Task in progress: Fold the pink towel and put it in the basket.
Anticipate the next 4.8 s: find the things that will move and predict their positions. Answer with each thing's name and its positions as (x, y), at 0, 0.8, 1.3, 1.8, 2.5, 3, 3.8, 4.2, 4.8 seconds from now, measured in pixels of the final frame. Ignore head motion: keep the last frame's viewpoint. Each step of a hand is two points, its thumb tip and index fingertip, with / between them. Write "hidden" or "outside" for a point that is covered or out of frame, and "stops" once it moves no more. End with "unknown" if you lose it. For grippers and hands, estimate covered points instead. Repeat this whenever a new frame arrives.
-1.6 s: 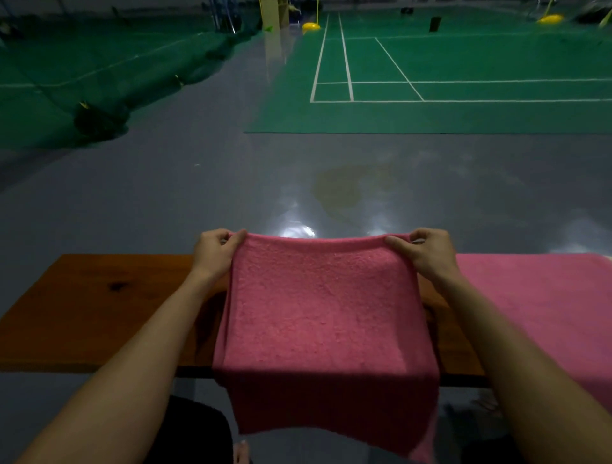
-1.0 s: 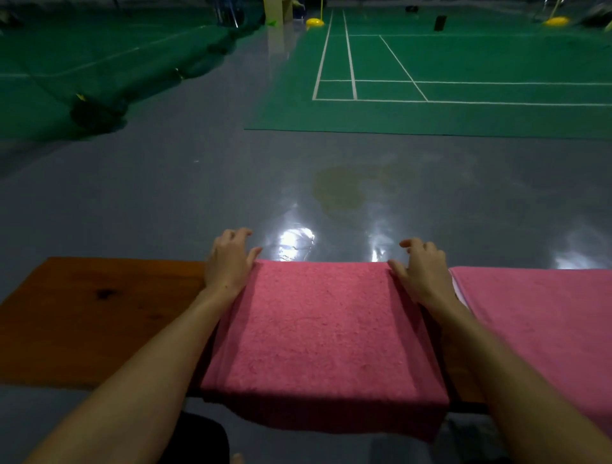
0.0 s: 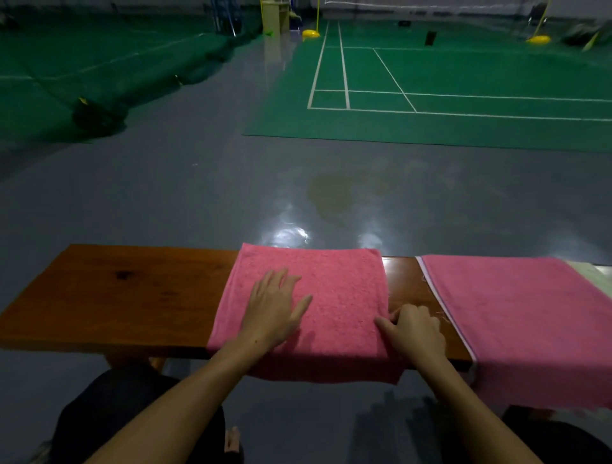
pink towel: (311, 310) (305, 307) (306, 312) (297, 315) (298, 304) (309, 309) (349, 282) (382, 287) (342, 318)
left hand: (310, 295)/(299, 276) (371, 291)/(377, 275) (349, 290)/(339, 292) (317, 263)/(315, 269) (294, 238)/(298, 246) (302, 254)/(293, 254) (304, 197)/(304, 203) (310, 196)/(320, 198) (310, 230)/(308, 234)
right hand: (374, 317)/(391, 332) (373, 298)/(381, 280) (358, 327)/(366, 298) (352, 329)/(354, 329) (330, 284)/(330, 277) (363, 267)/(364, 261) (392, 223)/(395, 227) (438, 206)/(427, 215) (376, 249)/(377, 242)

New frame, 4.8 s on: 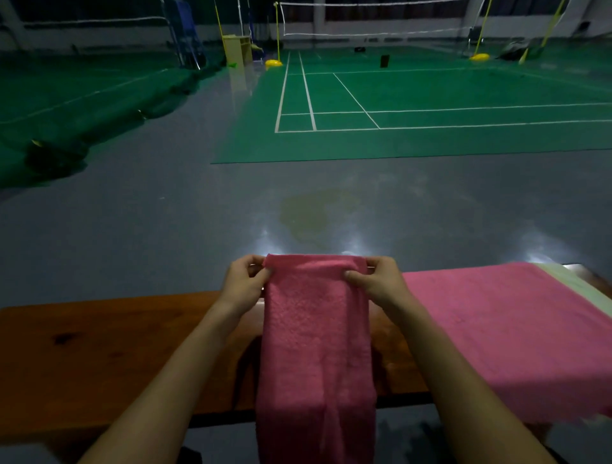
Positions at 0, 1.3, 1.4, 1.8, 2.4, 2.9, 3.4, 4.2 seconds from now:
pink towel: (317, 359) (316, 358) (316, 359) (309, 343) (309, 343) (311, 346) (311, 345) (308, 356)
left hand: (273, 264)/(271, 268) (291, 367)/(291, 350) (292, 367)/(293, 353) (298, 380)/(291, 346) (282, 364)/(272, 324) (281, 399)/(272, 372) (278, 386)/(270, 377) (262, 368)/(267, 358)
right hand: (346, 277)/(346, 268) (364, 364)/(381, 374) (371, 367)/(389, 382) (309, 383)/(313, 349) (332, 358)/(339, 332) (350, 401)/(348, 371) (343, 397)/(345, 376) (347, 373)/(353, 376)

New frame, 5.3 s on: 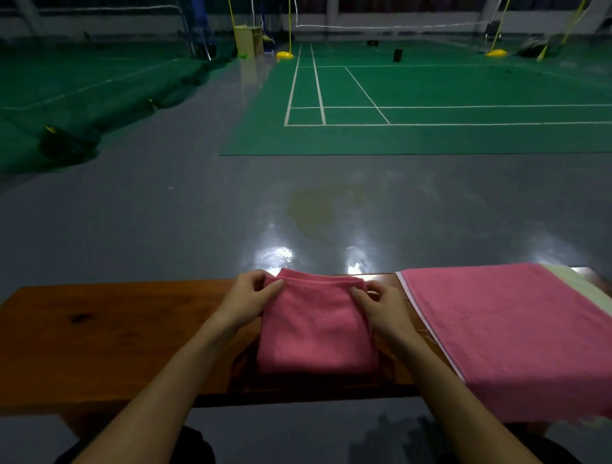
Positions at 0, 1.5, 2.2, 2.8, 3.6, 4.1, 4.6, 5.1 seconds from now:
pink towel: (318, 325) (309, 326) (309, 325) (309, 315) (305, 345) (299, 348) (300, 344) (296, 364)
left hand: (281, 282)/(280, 288) (285, 328)/(278, 292) (276, 372)/(280, 341) (270, 336)/(271, 326) (266, 323)/(255, 328) (292, 350)/(288, 314) (287, 334)/(274, 305) (292, 327)/(277, 322)
right hand: (353, 289)/(349, 288) (328, 325)/(342, 292) (335, 368)/(333, 331) (347, 343)/(344, 325) (339, 322)/(353, 324) (303, 356)/(308, 324) (325, 339)/(323, 324) (303, 350)/(321, 351)

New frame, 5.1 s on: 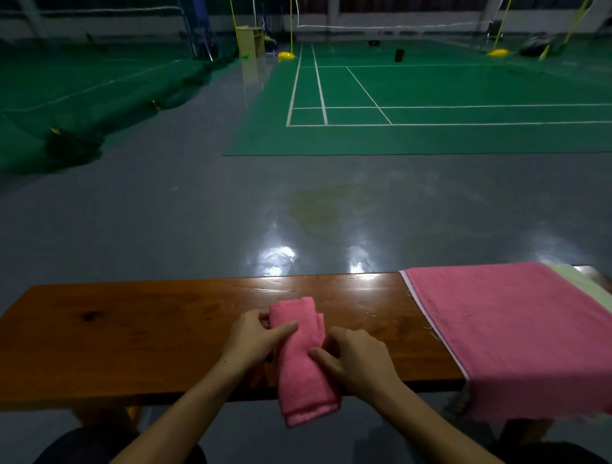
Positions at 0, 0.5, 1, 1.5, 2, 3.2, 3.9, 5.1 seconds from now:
pink towel: (303, 361) (296, 344) (274, 317) (135, 340) outside outside outside hidden
left hand: (299, 324)/(284, 320) (294, 309)/(283, 296) (257, 277)/(249, 276) (114, 294)/(105, 300) outside outside outside (456, 320)/(442, 309)
right hand: (310, 346)/(328, 348) (300, 329)/(322, 293) (291, 340)/(293, 290) (179, 358)/(154, 338) outside outside outside (484, 339)/(489, 327)

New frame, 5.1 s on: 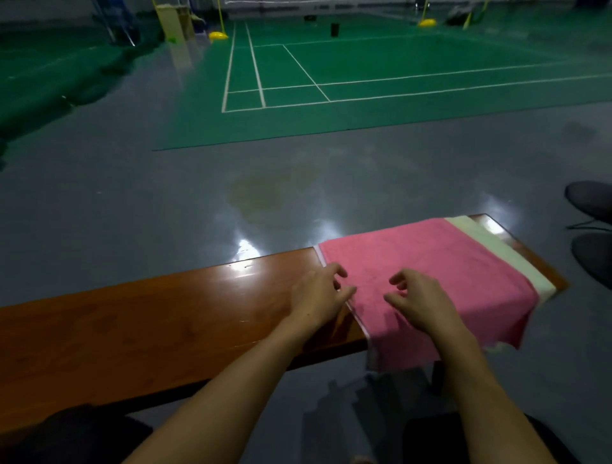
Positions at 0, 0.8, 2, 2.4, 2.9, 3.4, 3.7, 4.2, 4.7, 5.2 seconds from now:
pink towel: (430, 285) (434, 291) (232, 340) (235, 335) (229, 336) (222, 337) (208, 340) (195, 349) (143, 334) (110, 359)
left hand: (356, 284)/(346, 277) (360, 255)/(354, 258) (139, 330)/(152, 305) (153, 324)/(153, 310) (134, 318)/(134, 305) (114, 316)/(111, 293) (103, 313)/(102, 283) (79, 294)/(73, 277) outside outside
right hand: (384, 298)/(391, 286) (386, 262)/(389, 266) (254, 324)/(264, 309) (292, 294)/(302, 299) (288, 295)/(281, 284) (291, 293)/(291, 268) (279, 290)/(278, 264) (287, 278)/(290, 271) (268, 205)/(280, 207) (285, 215)/(289, 219)

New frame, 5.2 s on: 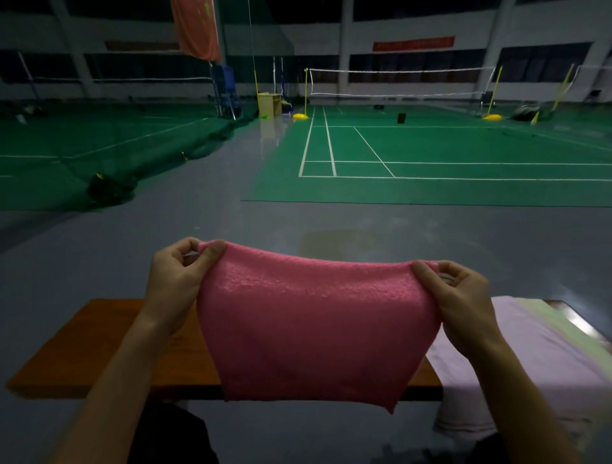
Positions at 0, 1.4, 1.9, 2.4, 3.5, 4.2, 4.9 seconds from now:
pink towel: (316, 327) (309, 349) (309, 349) (311, 349) (315, 340) (305, 344) (293, 340)
left hand: (219, 243)/(216, 259) (282, 299)/(274, 294) (291, 334)/(281, 311) (316, 338)/(309, 323) (368, 334)/(371, 334) (331, 310)/(328, 315) (301, 303)/(297, 302)
right hand: (418, 264)/(416, 268) (325, 314)/(327, 305) (327, 342)/(335, 316) (377, 347)/(393, 362) (370, 347)/(374, 329) (353, 354)/(352, 348) (328, 333)/(328, 330)

